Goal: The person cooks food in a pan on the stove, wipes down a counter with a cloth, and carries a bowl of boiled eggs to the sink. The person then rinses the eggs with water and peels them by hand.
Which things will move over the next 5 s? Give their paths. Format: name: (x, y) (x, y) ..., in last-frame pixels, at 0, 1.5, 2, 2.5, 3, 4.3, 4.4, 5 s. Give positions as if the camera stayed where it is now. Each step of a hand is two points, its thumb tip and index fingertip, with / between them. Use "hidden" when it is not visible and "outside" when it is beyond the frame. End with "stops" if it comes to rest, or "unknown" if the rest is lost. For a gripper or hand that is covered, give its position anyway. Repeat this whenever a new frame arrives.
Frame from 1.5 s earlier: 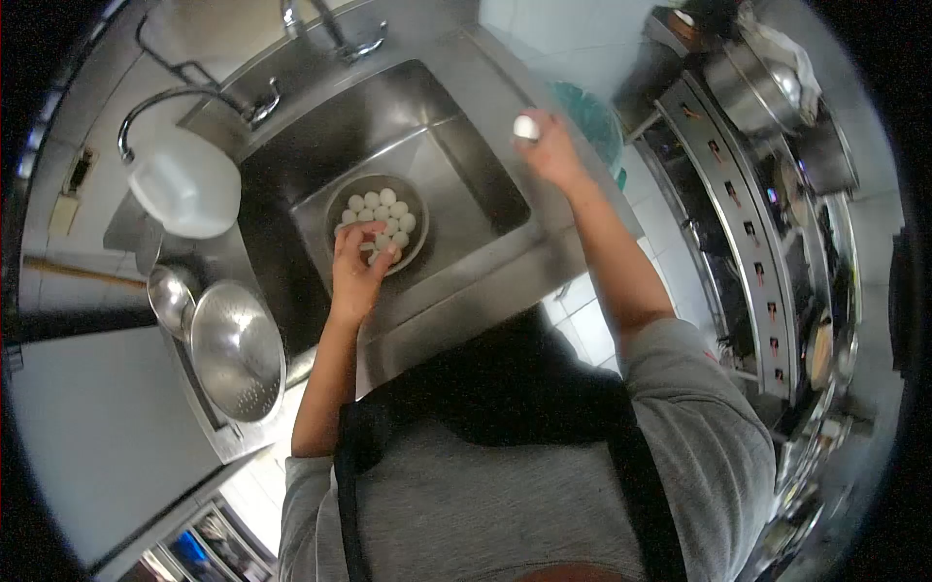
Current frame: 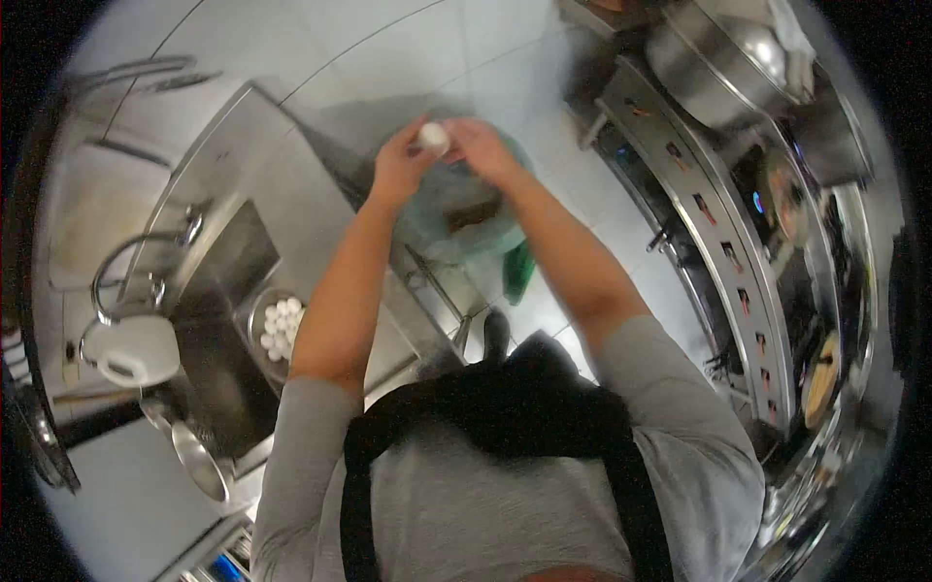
white boiled egg: (433, 138) (419, 149) (418, 148) (423, 157) (424, 154) (404, 152) (404, 154) (413, 157)
left hand: (435, 148)/(424, 122) (425, 162)/(415, 132) (426, 156)/(417, 131) (429, 168)/(422, 144) (431, 164)/(424, 146) (414, 163)/(401, 139) (410, 161)/(398, 139) (414, 162)/(404, 145)
right hand: (449, 125)/(437, 129) (425, 136)/(426, 138) (423, 141)/(422, 135) (432, 137)/(430, 133) (430, 142)/(432, 139) (428, 157)/(433, 151) (437, 150)/(440, 145) (433, 139)/(436, 137)

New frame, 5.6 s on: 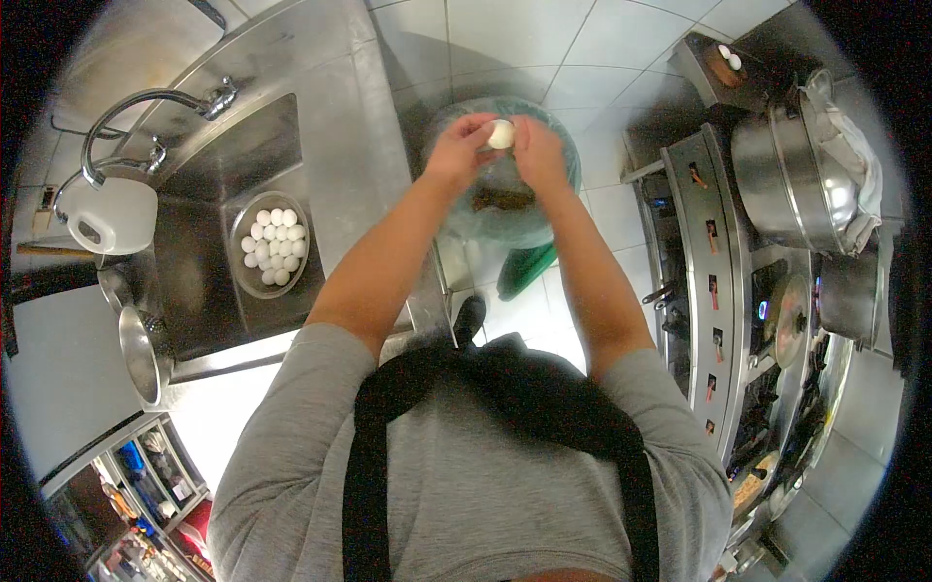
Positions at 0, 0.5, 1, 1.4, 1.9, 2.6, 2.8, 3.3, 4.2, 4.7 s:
left hand: (490, 124)/(493, 120) (495, 122)/(493, 113) (488, 124)/(486, 119) (498, 128)/(496, 123) (504, 138)/(505, 126) (521, 126)/(519, 119) (515, 124)/(518, 115) (501, 109)/(504, 105) (497, 130)/(503, 114) (492, 118)/(517, 124)
right hand: (517, 122)/(513, 125) (517, 121)/(519, 127) (523, 127)/(527, 128) (509, 122)/(508, 121) (524, 117)/(515, 126) (534, 116)/(531, 122) (535, 115)/(533, 120) (528, 115)/(527, 119) (548, 120)/(547, 118) (506, 139)/(507, 124)

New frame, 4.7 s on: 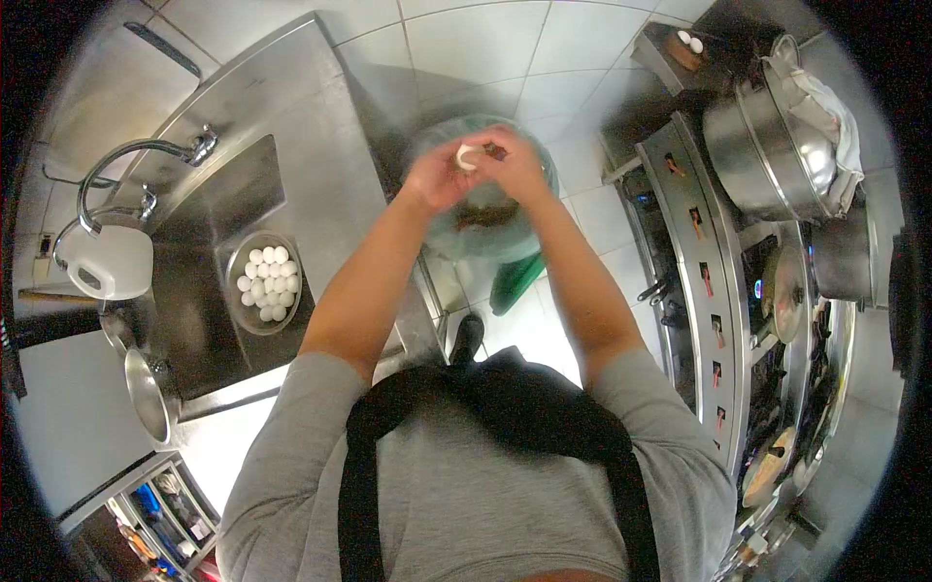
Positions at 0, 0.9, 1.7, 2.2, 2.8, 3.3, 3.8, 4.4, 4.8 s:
white boiled egg: (469, 156) (228, 267) (156, 390) stops
white boiled egg: hidden hidden hidden (218, 268) (311, 287) (459, 174) (497, 155) (502, 153) (503, 148)
left hand: (456, 139)/(482, 141) (193, 259)/(209, 263) (131, 398)/(138, 395) (208, 355)/(206, 345) (263, 279)/(266, 267) (415, 181)/(418, 174) (482, 148)/(500, 156) (478, 138)/(501, 140) (501, 155)/(498, 130)
right hand: (470, 157)/(471, 142) (417, 146)/(414, 124) (247, 305)/(238, 301) (220, 273)/(206, 254) (312, 285)/(304, 272) (453, 151)/(451, 151) (518, 132)/(498, 146) (525, 140)/(505, 128) (517, 146)/(518, 130)

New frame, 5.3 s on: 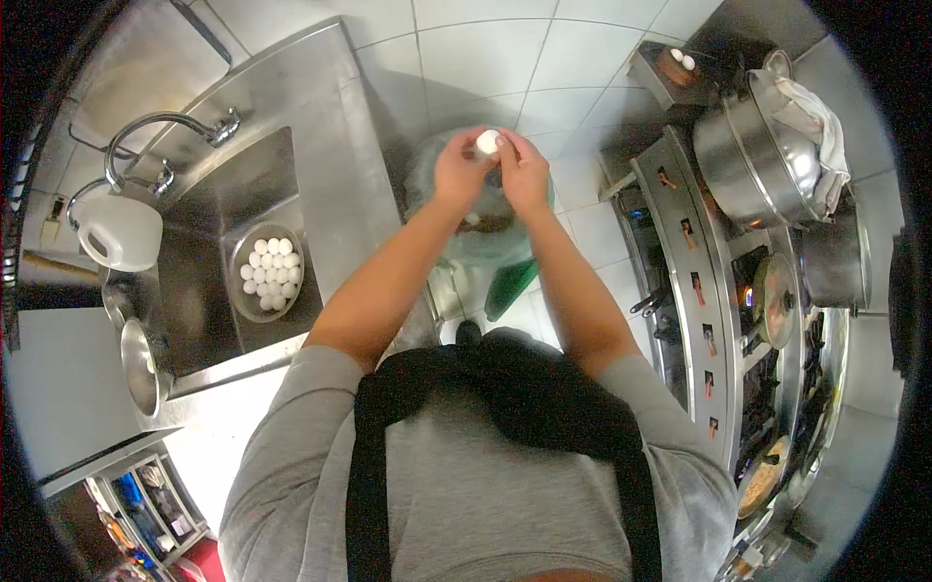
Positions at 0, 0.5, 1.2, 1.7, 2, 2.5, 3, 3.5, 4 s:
white boiled egg: (488, 141) (486, 144) (478, 145) (481, 145) (475, 142) (476, 138) (471, 141) (463, 143) (254, 221)
left hand: (499, 155)/(484, 133) (493, 157)/(480, 137) (475, 147)/(473, 132) (474, 144)/(475, 129) (473, 146)/(469, 129) (478, 143)/(470, 129) (474, 142)/(462, 134) (463, 139)/(458, 131) (270, 227)/(259, 207)
right hand: (504, 140)/(502, 134) (504, 138)/(501, 136) (496, 138)/(493, 137) (497, 136)/(494, 136) (494, 138)/(495, 135) (487, 149)/(495, 144) (483, 132)/(483, 138) (476, 133)/(473, 130) (255, 213)/(257, 205)

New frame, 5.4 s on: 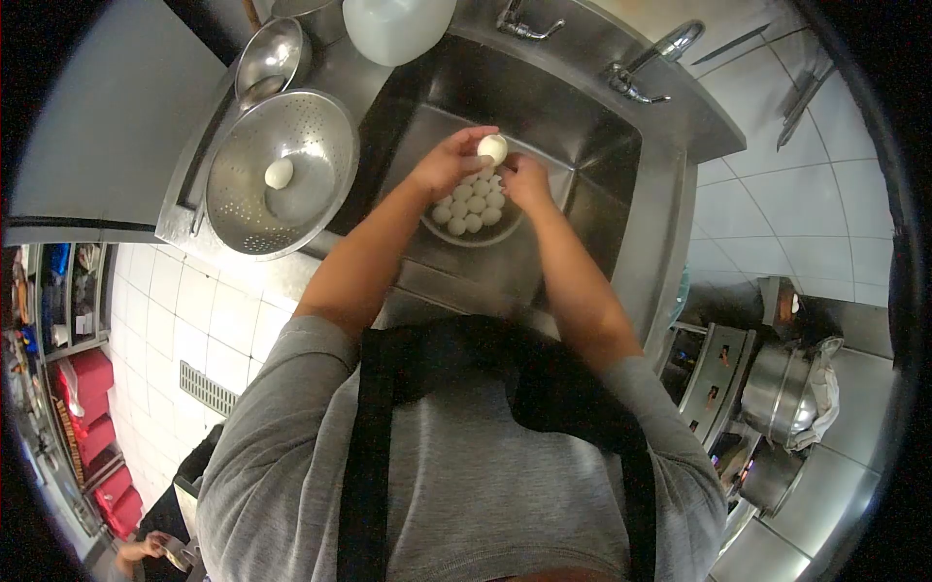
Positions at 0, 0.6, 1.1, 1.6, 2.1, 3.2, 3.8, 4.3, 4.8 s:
white boiled egg: (492, 148) (489, 156) (490, 159) (482, 162) (492, 187) (728, 297) (716, 288) stops
left hand: (491, 162)/(494, 132) (498, 170)/(485, 150) (497, 174)/(485, 150) (487, 173)/(477, 149) (490, 177)/(484, 172) (738, 293)/(733, 285) (721, 281)/(716, 279) stops
right hand: (499, 163)/(503, 163) (504, 149)/(502, 159) (506, 148)/(509, 151) (503, 160)/(499, 159) (508, 174)/(506, 170) (736, 300)/(731, 294) (724, 294)/(716, 291) (725, 298)/(717, 296) (730, 301)/(719, 296)

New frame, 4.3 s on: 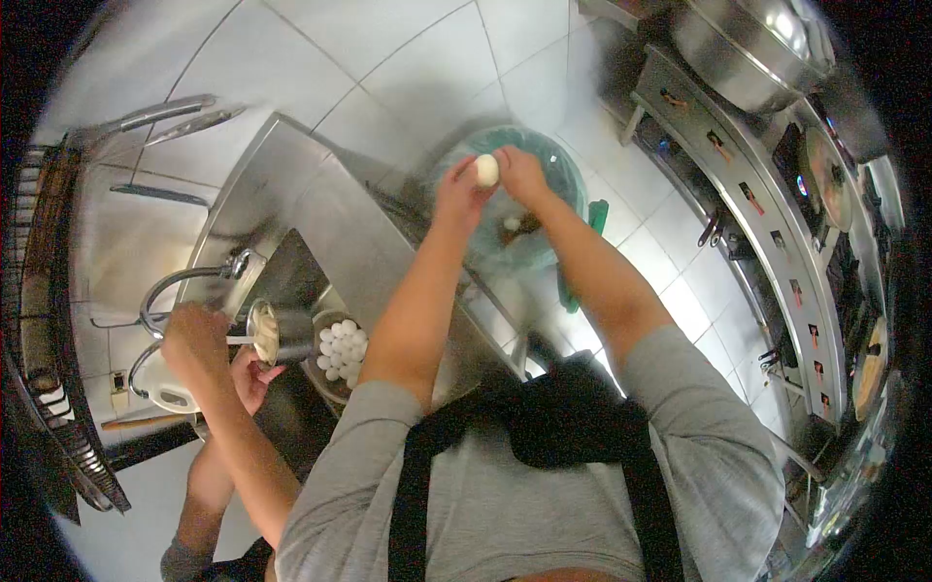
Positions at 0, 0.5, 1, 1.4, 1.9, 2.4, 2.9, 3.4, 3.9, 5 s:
left hand: (470, 164)/(471, 158) (467, 159)/(474, 153) (468, 167)/(473, 162) (466, 162)/(472, 160) (467, 162)/(471, 161) (462, 169)/(462, 168) (468, 167)/(470, 167) (492, 181)/(483, 162) (494, 189)/(479, 168) (484, 186)/(471, 165)

